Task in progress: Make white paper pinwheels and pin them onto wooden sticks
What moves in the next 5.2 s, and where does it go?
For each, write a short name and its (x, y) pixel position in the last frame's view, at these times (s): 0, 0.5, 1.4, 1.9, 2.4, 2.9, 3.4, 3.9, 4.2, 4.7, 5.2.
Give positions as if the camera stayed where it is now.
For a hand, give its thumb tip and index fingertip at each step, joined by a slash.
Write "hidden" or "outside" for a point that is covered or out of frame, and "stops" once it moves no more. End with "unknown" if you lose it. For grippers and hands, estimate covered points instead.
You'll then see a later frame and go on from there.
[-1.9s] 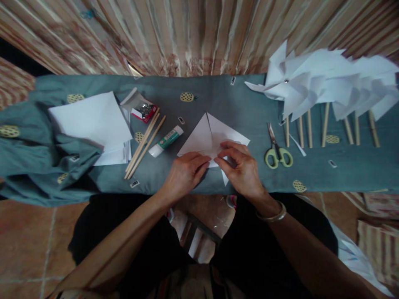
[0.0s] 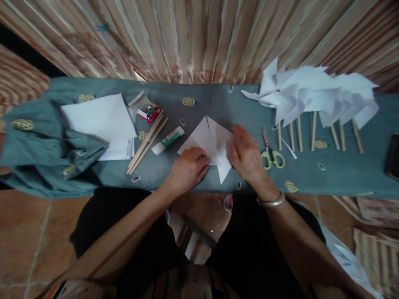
white paper pinwheel sheet: (212, 149) (210, 148) (221, 155) (221, 155) (219, 152) stops
left hand: (207, 165)/(209, 163) (197, 160)/(207, 154) (220, 177)/(219, 172) (218, 173)/(219, 170) (217, 173)/(222, 170) (217, 172)/(222, 170) (216, 172)/(222, 170) (218, 172)/(221, 172) (217, 176)/(218, 172) (216, 174)/(218, 171) (200, 157)/(203, 157)
right hand: (231, 145)/(227, 130) (236, 153)/(238, 143) (252, 164)/(247, 160) (231, 162)/(229, 162) (224, 158)/(223, 158) (224, 158)/(223, 159) (224, 160)/(216, 153) (223, 166)/(210, 154) (220, 165)/(210, 154) (236, 146)/(230, 132) (241, 148)/(242, 140)

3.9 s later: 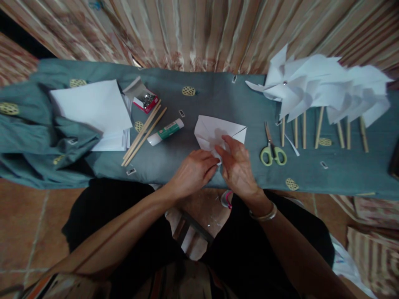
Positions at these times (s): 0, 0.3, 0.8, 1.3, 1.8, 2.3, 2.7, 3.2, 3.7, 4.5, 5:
white paper pinwheel sheet: (217, 146) (217, 146) (219, 146) (218, 145) (222, 150) stops
left hand: (217, 167)/(220, 166) (216, 171)/(217, 167) (215, 169)/(217, 165) (199, 151)/(202, 150) (215, 173)/(220, 163) (218, 174)/(218, 171) (217, 173)/(218, 171) (217, 177)/(225, 170) (219, 175)/(224, 171) stops
right hand: (222, 161)/(209, 147) (219, 160)/(209, 147) (237, 140)/(231, 125) (242, 142)/(243, 134) (242, 157)/(248, 147) (250, 160)/(246, 152) (237, 166)/(234, 164) (227, 159)/(227, 151) (227, 159)/(222, 157) (226, 161)/(217, 158) (225, 161)/(218, 156)

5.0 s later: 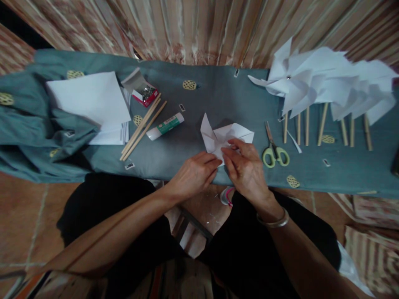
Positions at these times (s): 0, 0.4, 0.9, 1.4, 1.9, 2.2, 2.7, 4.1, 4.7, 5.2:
left hand: (217, 170)/(222, 167) (216, 170)/(221, 166) (216, 170)/(220, 168) (217, 171)/(218, 168) (218, 169)/(220, 166) (218, 168)/(219, 167) (205, 154)/(210, 153) (218, 171)/(217, 166) stops
right hand: (226, 156)/(218, 152) (227, 157)/(216, 148) (228, 158)/(215, 146) (227, 157)/(216, 144) (228, 155)/(218, 148) (245, 143)/(239, 129) (247, 139)/(247, 130) (257, 158)/(242, 151) (235, 152)/(233, 151) (227, 151)/(223, 152)

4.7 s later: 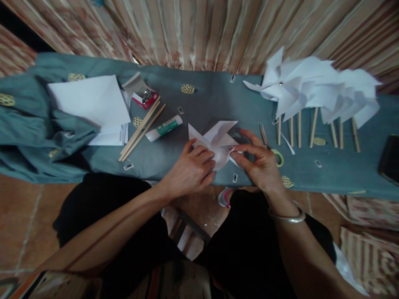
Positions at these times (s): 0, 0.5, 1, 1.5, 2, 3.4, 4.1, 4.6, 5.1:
left hand: (214, 172)/(214, 167) (215, 174)/(215, 168) (215, 173)/(215, 167) (215, 173)/(215, 167) (215, 174)/(215, 168) (214, 173)/(214, 168) (208, 166)/(209, 163) (208, 165)/(217, 154) (208, 163)/(218, 153)
right hand: (232, 153)/(230, 152) (224, 152)/(220, 153) (221, 152)/(216, 151) (220, 152)/(217, 151) (221, 153)/(215, 152) (220, 155)/(210, 147) (220, 161)/(205, 147) (221, 158)/(208, 148) (222, 159)/(209, 150)

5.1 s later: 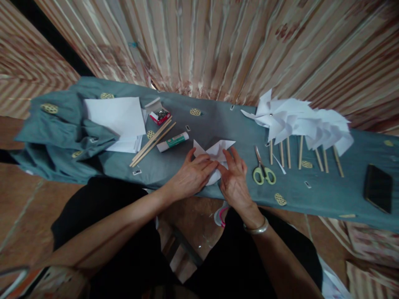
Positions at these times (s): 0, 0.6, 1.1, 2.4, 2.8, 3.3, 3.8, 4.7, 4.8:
left hand: (209, 175)/(218, 167) (208, 174)/(217, 168) (210, 174)/(217, 170) (210, 174)/(216, 171) (210, 173)/(216, 169) (211, 172)/(216, 170) (212, 172)/(217, 169) (193, 156)/(197, 153) (196, 158)/(200, 158)

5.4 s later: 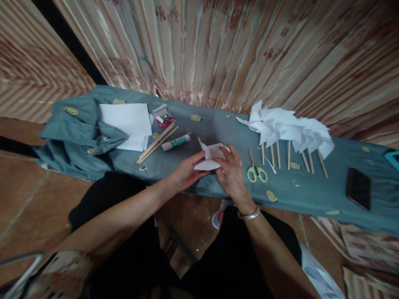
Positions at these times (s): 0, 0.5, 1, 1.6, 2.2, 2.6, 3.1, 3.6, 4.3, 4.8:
white paper pinwheel sheet: (212, 158) (211, 145) (204, 134) (201, 128) (205, 135) (200, 138) (199, 142) (200, 142) (185, 138) (137, 99)
left hand: (204, 153)/(212, 154) (201, 143)/(212, 147) (199, 137)/(207, 135) (201, 135)/(201, 130) (206, 140)/(205, 137) (204, 141)/(201, 138) (204, 144)/(202, 141) (204, 146)/(201, 142) (189, 141)/(183, 133) (142, 101)/(139, 98)
right hand: (218, 166)/(210, 160) (202, 171)/(211, 147) (199, 161)/(205, 136) (196, 152)/(201, 133) (200, 157)/(205, 138) (198, 161)/(200, 141) (208, 159)/(201, 144) (213, 158)/(202, 145) (230, 148)/(231, 135) (204, 152)/(197, 151)

